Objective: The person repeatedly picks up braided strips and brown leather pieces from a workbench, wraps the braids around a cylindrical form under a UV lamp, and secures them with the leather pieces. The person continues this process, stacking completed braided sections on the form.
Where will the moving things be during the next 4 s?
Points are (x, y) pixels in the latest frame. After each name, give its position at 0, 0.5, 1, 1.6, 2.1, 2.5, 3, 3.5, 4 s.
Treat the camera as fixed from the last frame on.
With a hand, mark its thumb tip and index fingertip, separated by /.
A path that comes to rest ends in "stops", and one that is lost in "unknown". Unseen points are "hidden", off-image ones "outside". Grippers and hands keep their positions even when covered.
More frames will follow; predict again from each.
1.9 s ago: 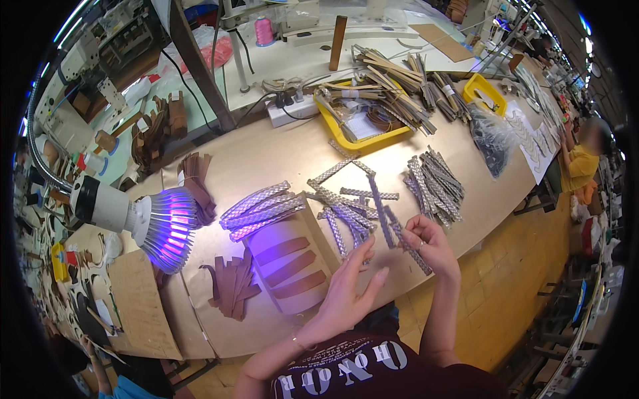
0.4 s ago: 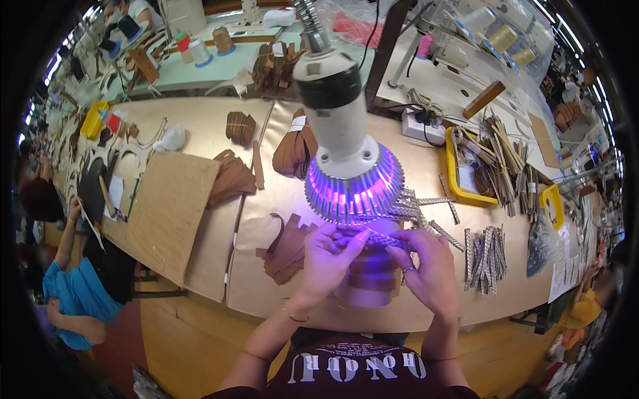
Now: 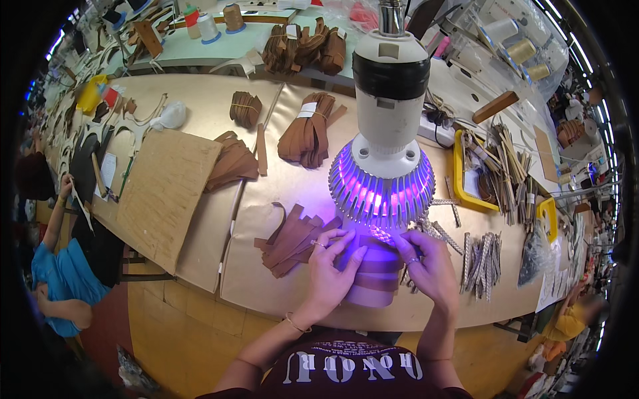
silver braided strip: (375, 233) (373, 241) (365, 243) (366, 243) (366, 240) (367, 239) (371, 242) (381, 246) (376, 246)
left hand: (360, 249)/(352, 233) (357, 247)/(353, 233) (353, 247)/(343, 221) (353, 248)/(343, 222) (350, 240)/(339, 220) (351, 237)/(339, 227) (363, 265)/(370, 247) stops
right hand: (397, 241)/(397, 243) (389, 247)/(391, 248) (383, 247)/(388, 250) (382, 245)/(388, 249) (379, 242)/(387, 246) (376, 241)/(387, 247) (375, 242)/(385, 241) (401, 250)/(410, 258) (394, 251)/(402, 256)

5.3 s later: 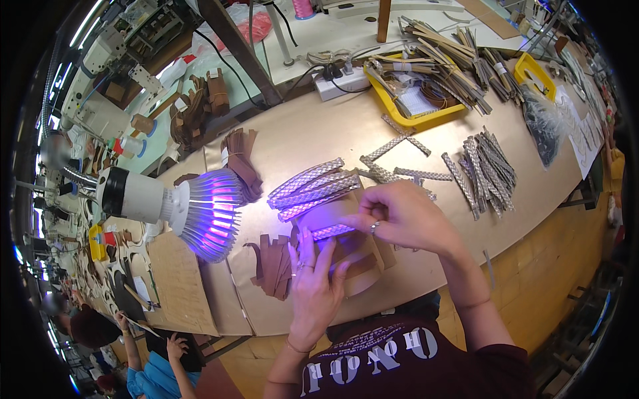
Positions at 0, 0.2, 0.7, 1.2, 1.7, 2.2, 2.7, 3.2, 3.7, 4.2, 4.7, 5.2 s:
silver braided strip: (334, 230) (338, 230) (338, 230) (335, 232) (334, 232) (317, 191) (317, 196) stops
left hand: (346, 262)/(331, 239) (344, 263)/(330, 238) (342, 263)/(328, 240) (341, 265)/(328, 240) (344, 267)/(329, 242) (319, 220)/(288, 190) (304, 203)/(287, 176) (326, 215)/(309, 183) (334, 229)/(323, 197) (337, 245)/(330, 215) (344, 263)/(340, 233) (350, 284)/(336, 253)
right hand: (352, 223)/(371, 221) (359, 222)/(381, 225) (356, 224)/(372, 226) (353, 228)/(365, 226) (353, 226)/(362, 228) (337, 177)/(351, 180) (375, 236)/(373, 220) unknown

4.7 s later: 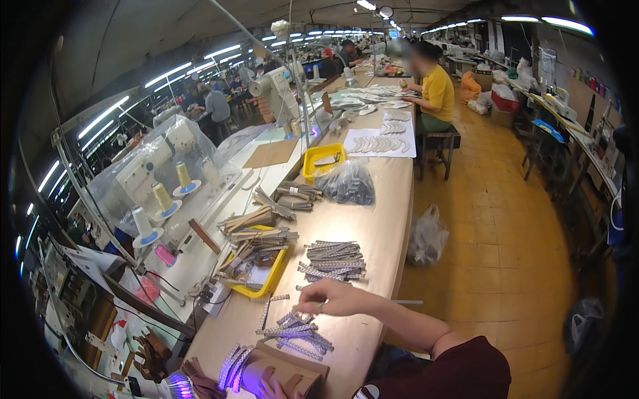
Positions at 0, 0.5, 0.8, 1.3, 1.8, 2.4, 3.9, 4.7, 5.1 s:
silver braided strip: (323, 291) (323, 291) (318, 289) (320, 293) (285, 360) (260, 381) (250, 387) (275, 392) (266, 395)
silver braided strip: hidden (325, 278) (325, 278) (321, 280) (301, 358) (321, 281) (320, 304) stops
brown leather strip: (268, 375) (268, 375) (268, 375) (268, 375) (268, 375) (268, 375) (268, 375) (268, 375) (272, 396)
left hand: (296, 391)/(275, 378) (302, 397)/(281, 389) outside/(291, 396) (305, 387)/(294, 380) (298, 358)/(301, 356) (253, 385)/(255, 372) outside (288, 393)/(280, 393) outside/(266, 394)
right hand: (298, 310)/(301, 311) (344, 291)/(350, 288) (332, 294)/(336, 287) (331, 293)/(333, 298) (303, 355)/(301, 354) (324, 282)/(325, 278) (250, 381)/(238, 368) (280, 378)/(274, 378) (270, 391)/(263, 385)

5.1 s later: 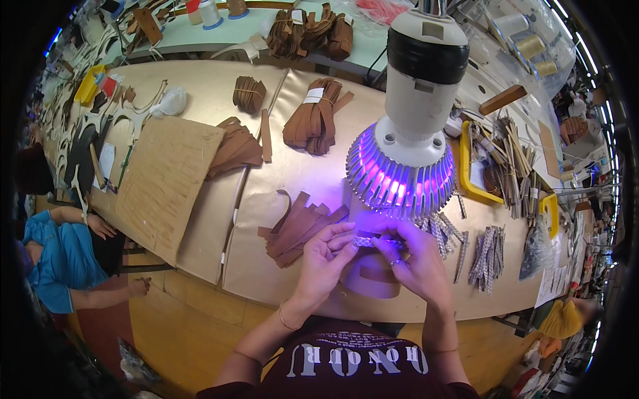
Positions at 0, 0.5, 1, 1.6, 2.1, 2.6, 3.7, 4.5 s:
silver braided strip: (370, 241) (371, 240) (369, 239) (367, 238) (365, 236) (368, 236) (386, 243) (386, 240)
left hand: (355, 245)/(353, 223) (354, 247)/(349, 220) (353, 247)/(349, 219) (346, 240)/(344, 215) (348, 235)/(339, 219) (358, 260)/(366, 238) (355, 263)/(372, 248) (374, 275)/(382, 251)
right hand: (378, 244)/(381, 230) (377, 241)/(389, 228) (375, 241)/(389, 231) (371, 239)/(387, 229) (369, 238)/(382, 236) (380, 240)/(396, 230) (402, 246)/(415, 253) (393, 243)/(407, 261)

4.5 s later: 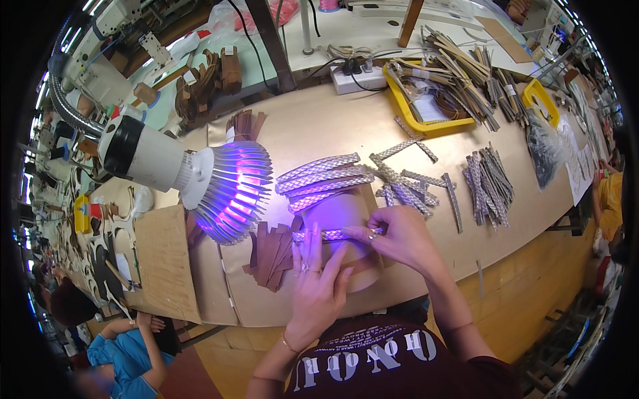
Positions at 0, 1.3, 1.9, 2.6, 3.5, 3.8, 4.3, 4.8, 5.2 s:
silver braided strip: (334, 234) (334, 235) (316, 212) (351, 197) (334, 205) stops
left hand: (347, 270)/(342, 244) (361, 267)/(347, 239) (337, 251)/(326, 223) (356, 250)/(352, 221) (382, 270)/(386, 244) (387, 278)/(394, 255) (393, 299)/(405, 280) (394, 296)/(407, 278) (395, 290)/(407, 272)
right hand: (350, 232)/(382, 239) (361, 226)/(368, 228) (339, 213)/(345, 214) (403, 214)/(389, 201) unknown

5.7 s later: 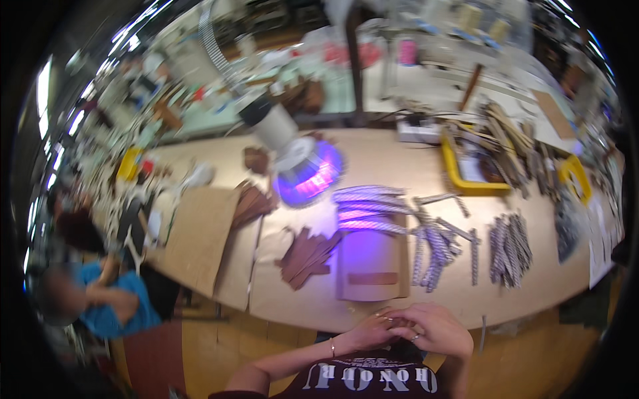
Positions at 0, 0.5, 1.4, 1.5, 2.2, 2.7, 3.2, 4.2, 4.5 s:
silver braided strip: (474, 257) (474, 257) (474, 257) (474, 257) (494, 263) (358, 254) (364, 232) (374, 270) (371, 259)
brown leather strip: (372, 278) (372, 278) (366, 256) (361, 255) (368, 257) stops
left hand: (396, 340)/(408, 325) (352, 305)/(348, 292) (337, 248)/(336, 246) (331, 250)/(332, 244) (386, 313)/(391, 302) (336, 252)/(321, 223) (342, 220)/(331, 204) (365, 277)/(367, 272) (357, 259)/(353, 246)
right hand: (395, 334)/(392, 318) (403, 308)/(408, 295) (396, 263)/(402, 261) (419, 264)/(425, 263) (493, 271)/(488, 268) (375, 270)/(376, 268) (370, 246)/(374, 250) (394, 275)/(396, 253) (385, 262)/(388, 258)

